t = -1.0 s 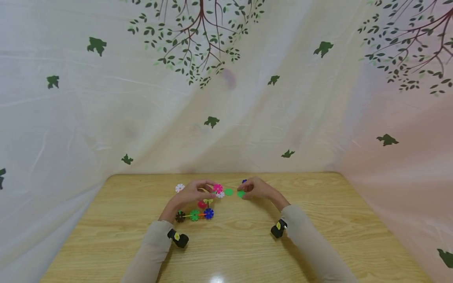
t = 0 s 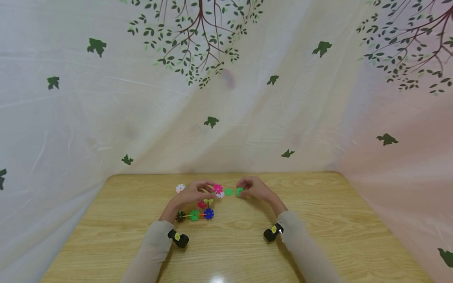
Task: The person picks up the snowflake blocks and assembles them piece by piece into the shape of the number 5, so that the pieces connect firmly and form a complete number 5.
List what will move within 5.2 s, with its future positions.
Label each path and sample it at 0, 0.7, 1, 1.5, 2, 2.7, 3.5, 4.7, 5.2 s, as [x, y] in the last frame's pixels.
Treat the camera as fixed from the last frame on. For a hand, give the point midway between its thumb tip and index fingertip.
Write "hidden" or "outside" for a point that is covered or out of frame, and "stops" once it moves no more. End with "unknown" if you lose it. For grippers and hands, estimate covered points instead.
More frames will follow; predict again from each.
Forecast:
green snowflake block: [239, 191] [229, 186] [227, 186] [225, 186] [225, 185] [223, 186] [223, 186] [217, 184] [215, 184]
left hand: [217, 191] [216, 189] [216, 188] [216, 188] [218, 186] [218, 185] [218, 185] [213, 183] [213, 182]
right hand: [239, 191] [229, 185] [228, 186] [227, 186] [226, 186] [224, 186] [225, 186] [227, 187] [230, 192]

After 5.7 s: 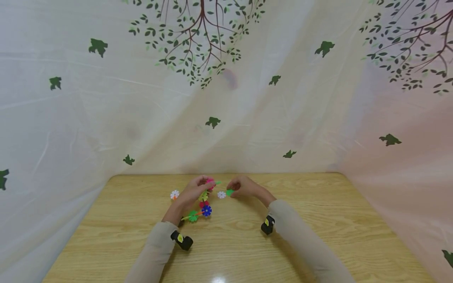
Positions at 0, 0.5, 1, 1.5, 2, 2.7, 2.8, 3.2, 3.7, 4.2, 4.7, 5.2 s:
green snowflake block: [229, 193] [234, 195] [232, 190] [229, 184] [226, 181] [224, 181] [224, 181] [225, 185] [226, 188] [224, 184] [222, 184] [218, 180]
right hand: [230, 193] [235, 195] [232, 188] [229, 182] [228, 180] [226, 179] [226, 179] [227, 183] [228, 185] [225, 181] stops

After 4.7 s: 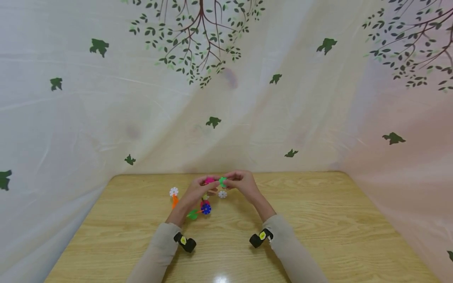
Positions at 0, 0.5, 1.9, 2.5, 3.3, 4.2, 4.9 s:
green snowflake block: [222, 182] [219, 178] [212, 176] stops
white snowflake block: [222, 194] [222, 194] [222, 193] [225, 194] [225, 185] [222, 180] [219, 180]
left hand: [221, 181] [215, 177] stops
right hand: [224, 180] [224, 180] [222, 194] [225, 195] [225, 184] [222, 181] [220, 181]

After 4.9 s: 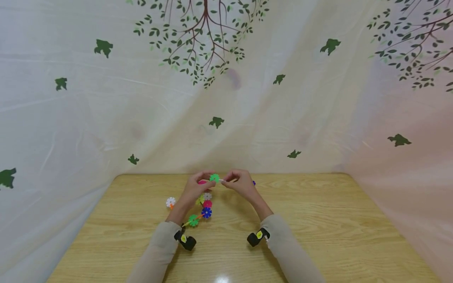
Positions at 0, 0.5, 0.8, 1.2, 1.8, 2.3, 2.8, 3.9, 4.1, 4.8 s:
multicolored snowflake block chain: [207, 213] [207, 213] [207, 213] [207, 214] [204, 216] [196, 214] [195, 214] [217, 212] [221, 209] [217, 214]
green snowflake block: [214, 179] [215, 180] [214, 179] [214, 180] [207, 179] [200, 177] [200, 178] [205, 177] stops
white snowflake block: [222, 181] [222, 182] [221, 181] [222, 182] [215, 180] [208, 181] [208, 180] [213, 176] [212, 175] [215, 179]
pink snowflake block: [207, 204] [207, 204] [207, 204] [207, 204] [207, 204] [207, 204] [207, 204] [226, 196] [226, 190] [226, 178]
left hand: [216, 177] [216, 179] [216, 179] [217, 179] [213, 178] [207, 178] [206, 177] [212, 176] [211, 175] [214, 177]
right hand: [223, 182] [222, 183] [222, 183] [221, 182] [219, 181] [213, 200] [208, 204] [225, 197] [226, 188] [226, 176]

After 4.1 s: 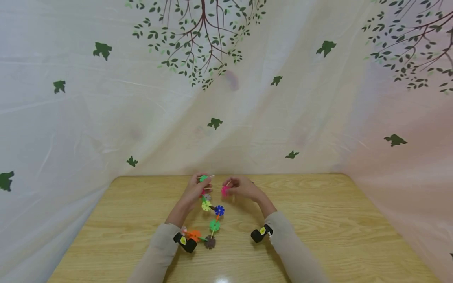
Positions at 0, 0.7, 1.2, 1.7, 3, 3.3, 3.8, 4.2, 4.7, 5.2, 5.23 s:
multicolored snowflake block chain: [219, 211] [216, 215] [214, 217] [208, 217] [210, 216] [214, 215] [216, 219] [214, 221] [212, 218] stops
green snowflake block: [204, 178] [206, 180] [207, 180] [207, 179] [207, 178] [207, 178] [208, 188] [204, 189] [200, 187] stops
white snowflake block: [211, 176] [213, 180] [215, 181] [216, 182] [216, 180] [216, 180] [215, 185] [210, 186] [205, 183] hidden hidden
pink snowflake block: [225, 191] [225, 179] [223, 181] [222, 182] [221, 181] [221, 180] [220, 183] [216, 182] [211, 179] stops
right hand: [225, 189] [225, 177] [223, 178] [223, 179] [223, 177] [223, 176] [221, 180] [220, 184] [218, 192] [210, 199] [210, 199]

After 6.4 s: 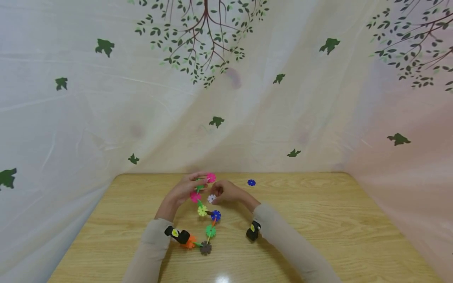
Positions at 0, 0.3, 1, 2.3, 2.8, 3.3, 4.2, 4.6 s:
multicolored snowflake block chain: [215, 215] [222, 212] [227, 210] [227, 211] [226, 212] stops
light gray snowflake block: [212, 198] [217, 198] [226, 191] [224, 179] stops
left hand: [209, 178] [209, 177] [211, 177] [214, 176] [215, 177] stops
right hand: [212, 199] [218, 198] [227, 189] [225, 179] stops

